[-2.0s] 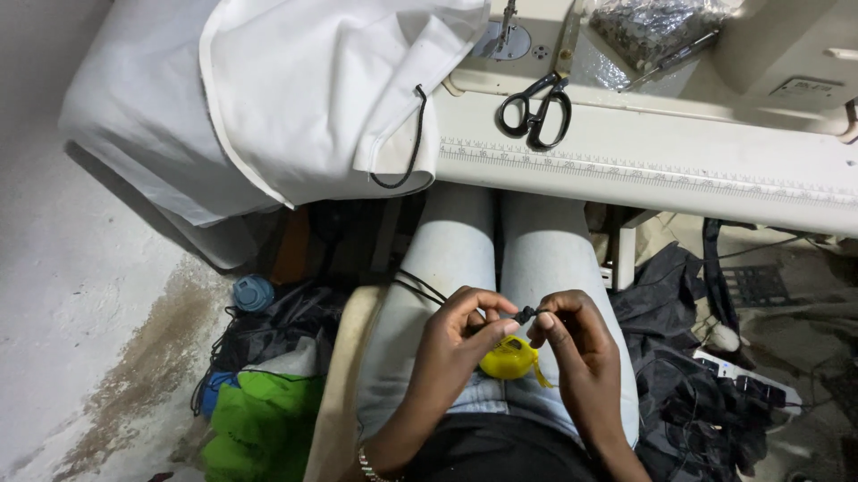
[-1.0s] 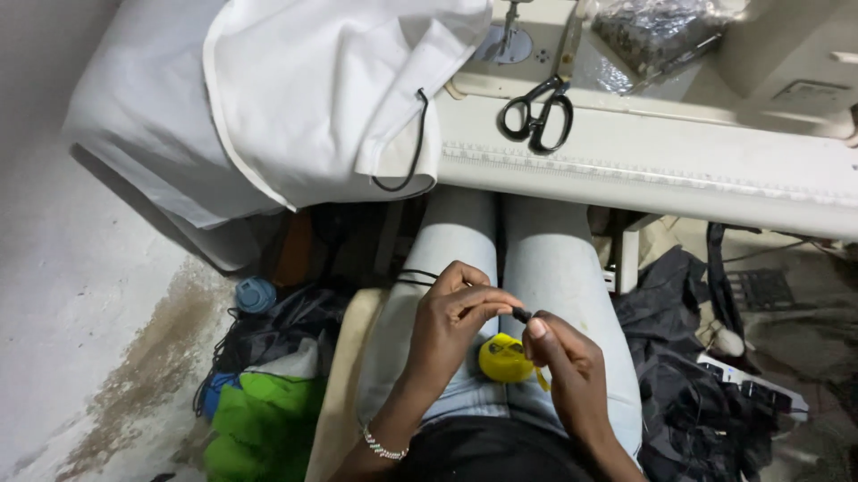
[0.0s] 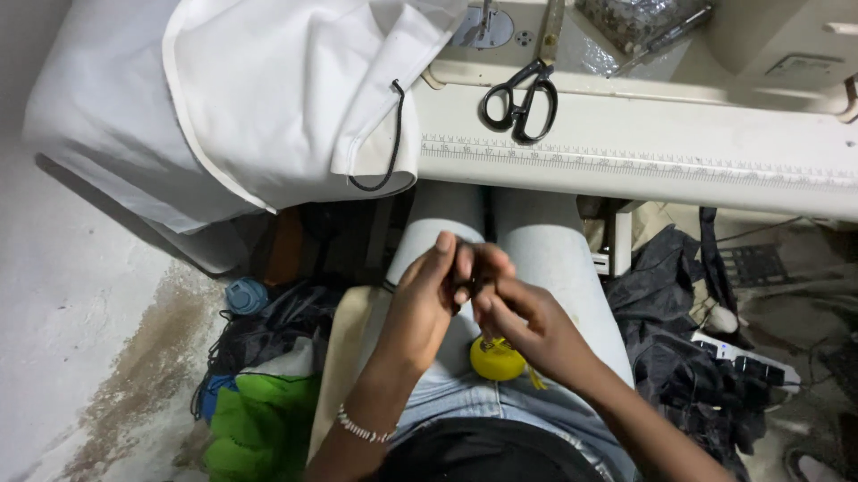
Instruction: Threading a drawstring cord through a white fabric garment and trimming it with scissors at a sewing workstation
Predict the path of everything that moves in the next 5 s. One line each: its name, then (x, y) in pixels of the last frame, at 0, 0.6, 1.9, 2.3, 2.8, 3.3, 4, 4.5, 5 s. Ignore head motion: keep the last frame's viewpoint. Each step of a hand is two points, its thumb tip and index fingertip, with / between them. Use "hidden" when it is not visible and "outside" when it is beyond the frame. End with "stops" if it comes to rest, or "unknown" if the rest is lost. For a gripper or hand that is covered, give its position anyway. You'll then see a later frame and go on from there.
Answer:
black drawstring cord: (473, 281) (436, 235) (467, 244) (464, 243) (431, 241) (443, 264) (492, 261) (481, 259) (447, 283)
left hand: (444, 231)/(475, 262) (413, 199)/(423, 202) (464, 238)/(465, 239) (431, 237)/(438, 230) (400, 206)/(399, 206) (417, 215)/(428, 218) (497, 282)/(500, 270) (485, 278)/(489, 270) (436, 260)/(438, 259)
right hand: (482, 296)/(481, 319) (438, 242)/(435, 260) (470, 260)/(462, 272) (497, 239)/(486, 243) (449, 245)/(456, 281) (501, 256)/(510, 292) (566, 257)/(558, 266) (493, 302)/(492, 260) (465, 301)/(458, 330)

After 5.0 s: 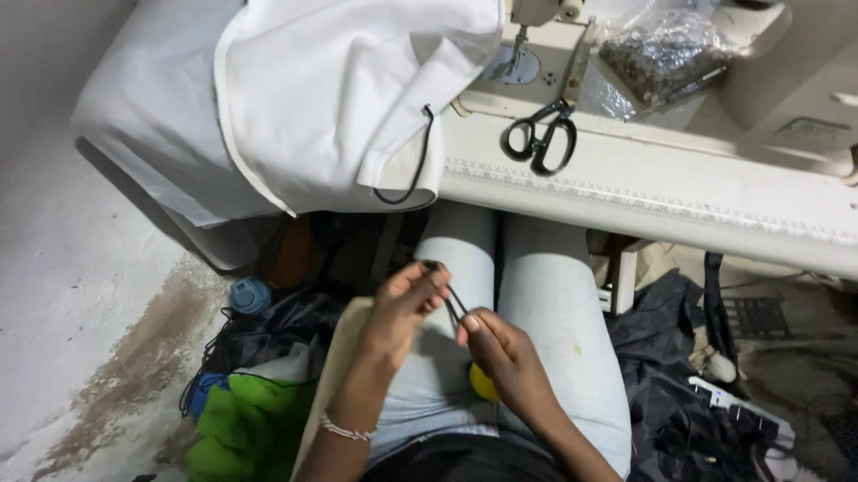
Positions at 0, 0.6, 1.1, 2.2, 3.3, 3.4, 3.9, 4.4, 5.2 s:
black drawstring cord: (453, 300) (467, 300) (479, 285) (475, 281) (497, 283) (495, 283) (494, 266) (458, 287) (441, 293)
black-handled scissors: (562, 107) (562, 107) (562, 108) (552, 339) (532, 345) (548, 339) (627, 141) (621, 111) (621, 111)
left hand: (444, 277)/(446, 276) (463, 274)/(474, 254) (485, 286)/(486, 267) (471, 256)/(469, 251) (493, 268)/(492, 263) (489, 266)/(492, 260) (490, 271)/(496, 258) (453, 251)/(465, 253) (414, 235)/(416, 233)
right hand: (469, 319)/(459, 347) (493, 286)/(494, 281) (526, 147)/(564, 127) (566, 392)/(539, 377) (521, 377)/(553, 405) (533, 375)/(557, 394) (623, 204)/(646, 174) (479, 301)/(464, 322) (456, 319)/(446, 343)

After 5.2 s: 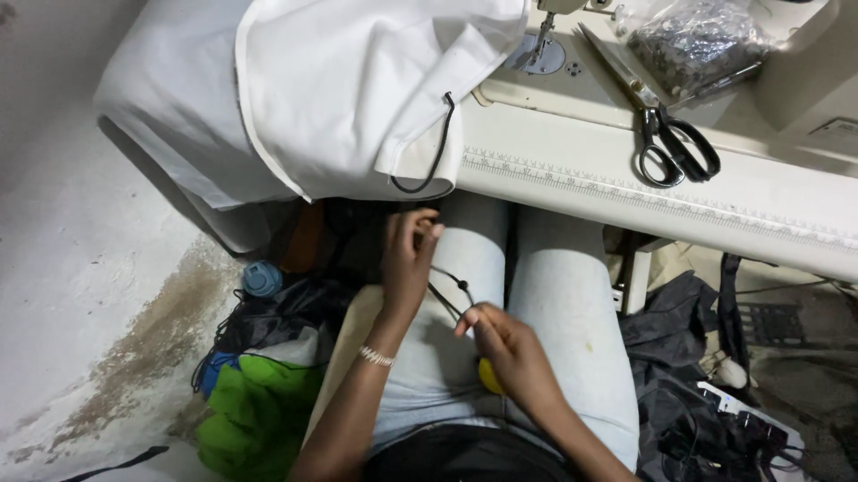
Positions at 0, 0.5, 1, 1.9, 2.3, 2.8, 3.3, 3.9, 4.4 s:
black drawstring cord: (456, 288) (416, 281) (369, 316) (380, 255) (389, 248) (362, 264) (424, 277) (401, 260) (398, 286)
left hand: (430, 229)/(432, 226) (307, 248)/(309, 222) (118, 272)/(147, 250) (307, 231)/(338, 223) (52, 285)/(40, 278) (325, 240)/(352, 239) (81, 272)/(103, 244) outside (251, 241)/(271, 234)
right hand: (471, 315)/(459, 339) (486, 323)/(472, 345) (419, 315)/(391, 300) (414, 269)/(406, 229) (568, 242)/(560, 231) (386, 272)/(378, 292) (511, 235)/(488, 221) (573, 231)/(574, 232) (445, 238)/(438, 254)

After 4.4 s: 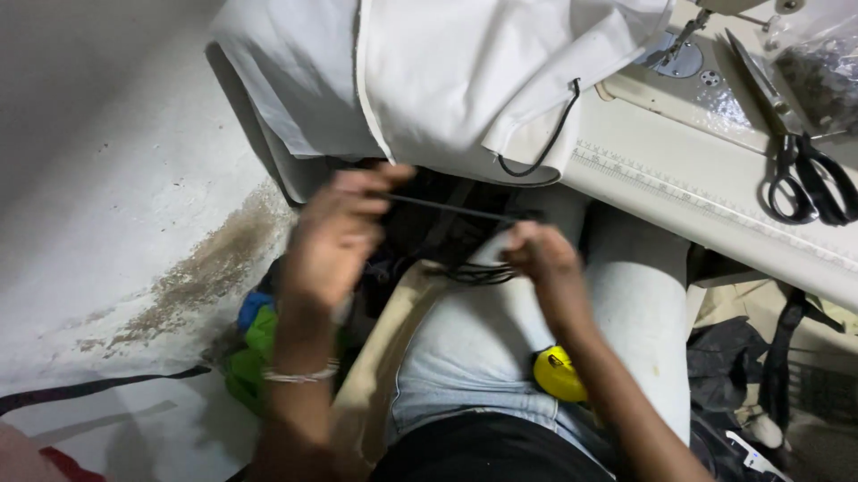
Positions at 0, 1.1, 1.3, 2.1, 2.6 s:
black drawstring cord: (476, 265) (502, 249) (454, 236) (416, 203) (360, 182)
left hand: (350, 190)/(372, 187) (271, 204)/(285, 174) (456, 224)/(479, 209) (345, 183)/(364, 163) (391, 192)/(405, 179)
right hand: (526, 227)/(513, 242) (584, 230)/(563, 219) (457, 254)/(457, 246) (432, 266)/(429, 281) (496, 176)/(507, 145)

